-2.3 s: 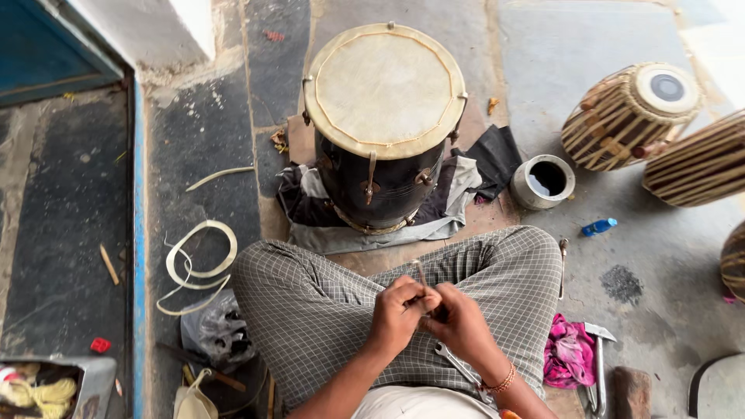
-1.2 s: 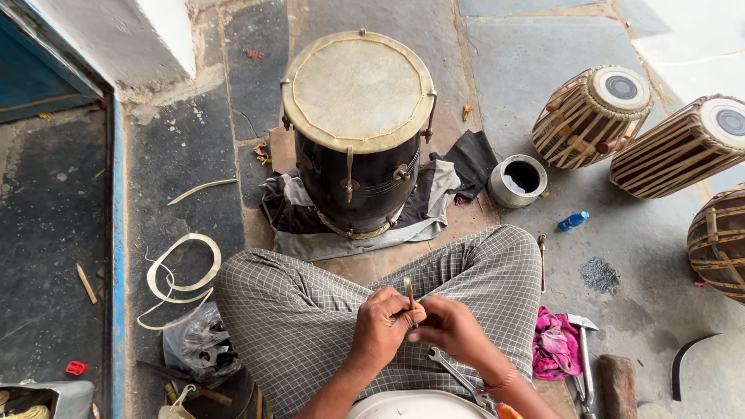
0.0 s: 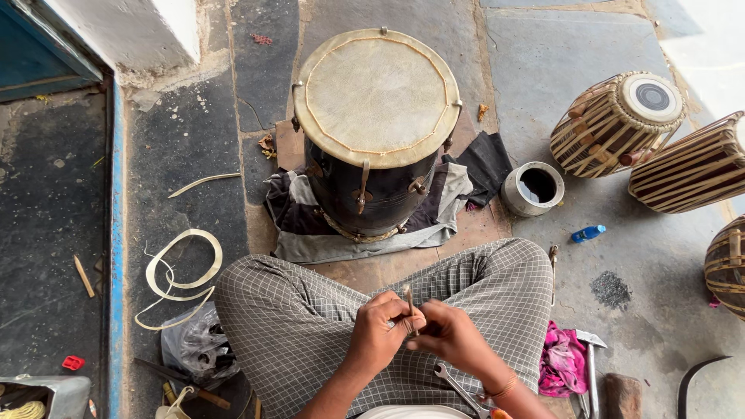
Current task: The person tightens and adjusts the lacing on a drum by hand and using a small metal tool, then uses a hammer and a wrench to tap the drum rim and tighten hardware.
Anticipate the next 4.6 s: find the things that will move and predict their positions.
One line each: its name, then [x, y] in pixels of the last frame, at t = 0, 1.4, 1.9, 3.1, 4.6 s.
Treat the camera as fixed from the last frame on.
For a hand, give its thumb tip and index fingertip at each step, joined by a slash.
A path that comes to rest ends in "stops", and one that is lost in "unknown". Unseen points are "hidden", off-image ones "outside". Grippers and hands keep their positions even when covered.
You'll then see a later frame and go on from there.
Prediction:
metal tension hook bolt: [411, 307] [433, 159] [425, 164] [423, 168] hidden
left hand: [423, 320]/[417, 318] [392, 181]/[382, 125] [386, 177]/[382, 127] [419, 160]/[422, 142] [410, 189]/[401, 177]
right hand: [407, 347]/[421, 331] [428, 162]/[441, 156] [415, 174]/[430, 171] [415, 177]/[430, 170] [571, 340]/[589, 339]

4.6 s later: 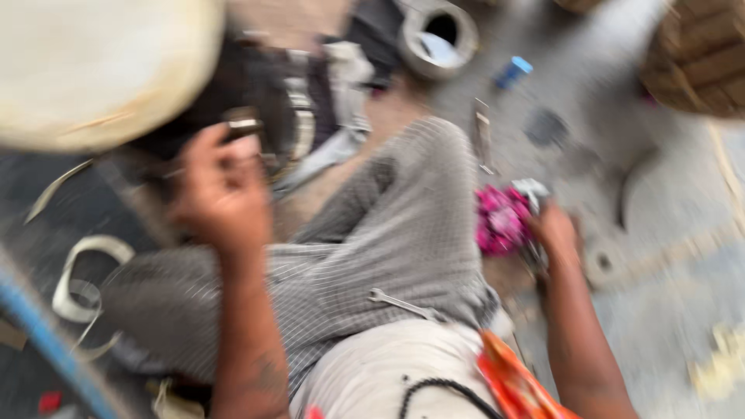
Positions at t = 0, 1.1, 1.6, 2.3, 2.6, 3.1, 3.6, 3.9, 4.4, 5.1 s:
metal tension hook bolt: hidden [262, 127] [229, 117] [211, 109] [205, 104] [198, 105] [254, 93] [229, 97] [237, 92] hidden
small steel hammer: [534, 204] [534, 204] [534, 204] [534, 204] [534, 204] [534, 204] [533, 231] [548, 188] [247, 23] [388, 63]
left hand: [243, 142]/[222, 131] [272, 148]/[274, 162] [247, 156]/[238, 163] [215, 133]/[201, 120] [208, 112]/[197, 107] [217, 100]/[214, 102] [272, 104]/[262, 95] [249, 113]/[240, 101] [253, 105]/[246, 97] [262, 114]/[255, 107]
right hand: [525, 216]/[544, 208] [273, 144]/[278, 123] [243, 119]/[238, 106] [246, 112]/[238, 101] [248, 110]/[243, 104] [352, 141]/[345, 122] [517, 234]/[534, 232] [539, 191]/[549, 178] [319, 93]/[288, 25] [407, 94]/[392, 61]

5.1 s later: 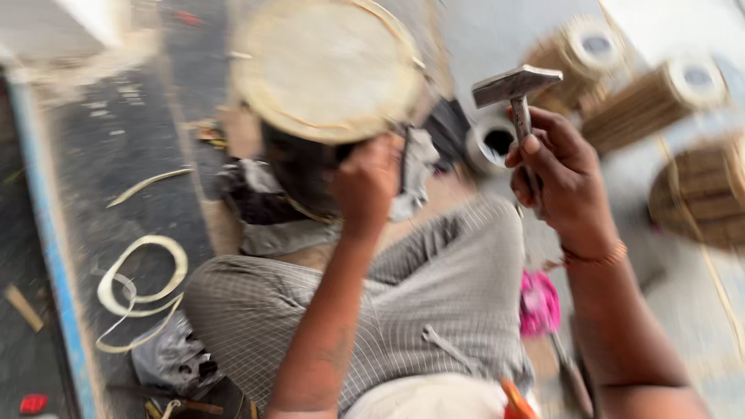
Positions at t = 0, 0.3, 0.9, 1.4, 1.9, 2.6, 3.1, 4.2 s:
small steel hammer: [521, 114] [574, 266] [586, 288] [600, 315] stops
left hand: [396, 138]/[389, 132] [393, 131]/[391, 132] [403, 139]/[391, 132] [408, 135]/[409, 119] [405, 133]/[407, 116] [406, 135]/[408, 116] [405, 134]/[405, 116] [403, 139]/[404, 125]
right hand: [532, 137]/[518, 114] [565, 270]/[564, 271] [518, 232]/[519, 228] [402, 193]/[405, 182] [388, 180]/[402, 159] [391, 178]/[406, 147] [386, 184]/[403, 160] [446, 130]/[457, 145]

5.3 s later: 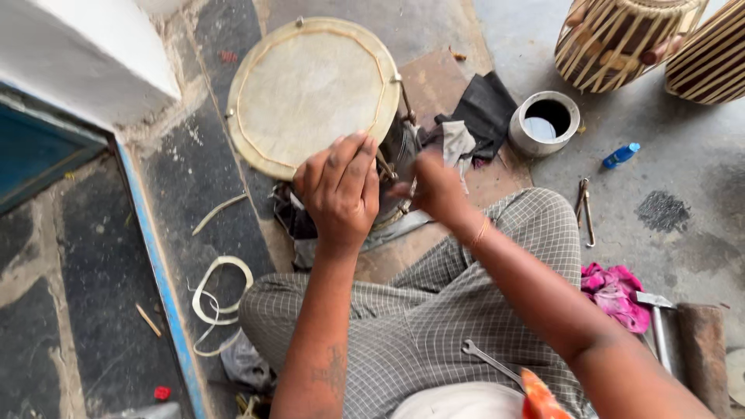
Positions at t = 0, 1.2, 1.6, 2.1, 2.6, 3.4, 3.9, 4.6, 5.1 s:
silver open-ended wrench: [492, 362] [492, 362] [492, 362] [492, 362] [492, 362] [488, 353] [413, 239] [422, 178] [345, 238]
left hand: [372, 159]/[372, 140] [443, 120]/[421, 100] [444, 172]/[420, 122] [436, 169]/[418, 119] [435, 168]/[416, 125] [376, 149]/[328, 90] [398, 156]/[329, 101] [378, 139]/[349, 114] [364, 173]/[338, 135]
right hand: [420, 163]/[426, 154] [392, 186]/[403, 178] [387, 190]/[400, 182] [394, 187]/[401, 176] [394, 189]/[400, 177] [495, 367]/[491, 347] [407, 237]/[411, 232] [432, 178]/[444, 190] [343, 240]/[340, 233]

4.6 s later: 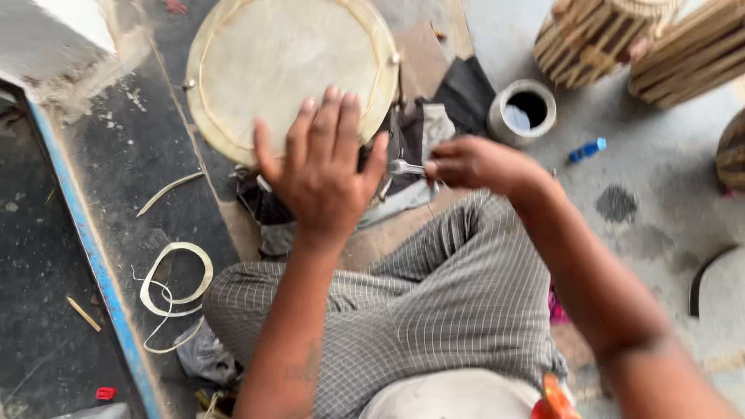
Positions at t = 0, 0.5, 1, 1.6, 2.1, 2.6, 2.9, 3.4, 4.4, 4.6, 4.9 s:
silver open-ended wrench: [421, 170] [335, 233] [399, 193] [364, 215] [341, 245] [396, 207] [391, 209] [383, 211] [450, 259] [401, 219] [359, 205]
left hand: [385, 127]/[354, 95] [365, 164]/[339, 119] [362, 162]/[341, 129] [360, 162]/[340, 128] [361, 159]/[341, 126] [358, 160]/[339, 129] [361, 160]/[342, 127] [360, 149]/[348, 118] [267, 117]/[274, 89] [355, 138]/[346, 102] [340, 138]/[355, 117]
right hand: [428, 169]/[437, 182] [330, 232]/[326, 225] [405, 190]/[411, 210] [364, 219]/[360, 237] [345, 228]/[332, 237] [399, 213]/[404, 233] [337, 221]/[321, 232] [389, 207]/[395, 228] [433, 269]/[438, 272] [385, 223]/[388, 230] [347, 203]/[346, 201]

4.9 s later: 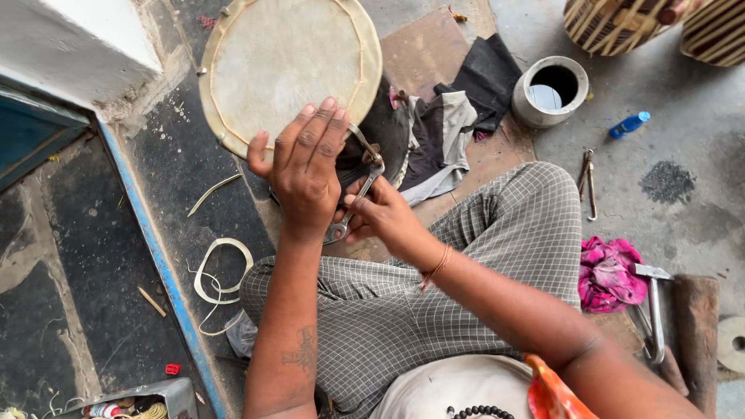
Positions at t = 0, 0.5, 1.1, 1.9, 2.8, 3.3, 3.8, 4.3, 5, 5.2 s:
silver open-ended wrench: [356, 200] [401, 178] [384, 204] [360, 239] [389, 188] [366, 237] [393, 185] [353, 205] [457, 277] [485, 356]
left hand: [333, 135]/[346, 113] [357, 137]/[338, 133] [356, 152]/[331, 140] [347, 139]/[325, 129] [352, 149]/[330, 136] [355, 163]/[333, 147] [357, 167]/[339, 160] [350, 163]/[329, 151] [328, 192]/[256, 140] [363, 200]/[274, 131]
right hand: [351, 197]/[351, 194] [407, 181]/[404, 196] [338, 204]/[327, 200] [357, 231]/[355, 239] [400, 188]/[405, 203] [361, 247]/[357, 238] [399, 192]/[405, 207] [340, 215]/[334, 218] [459, 288]/[467, 293] [491, 384]/[482, 356]

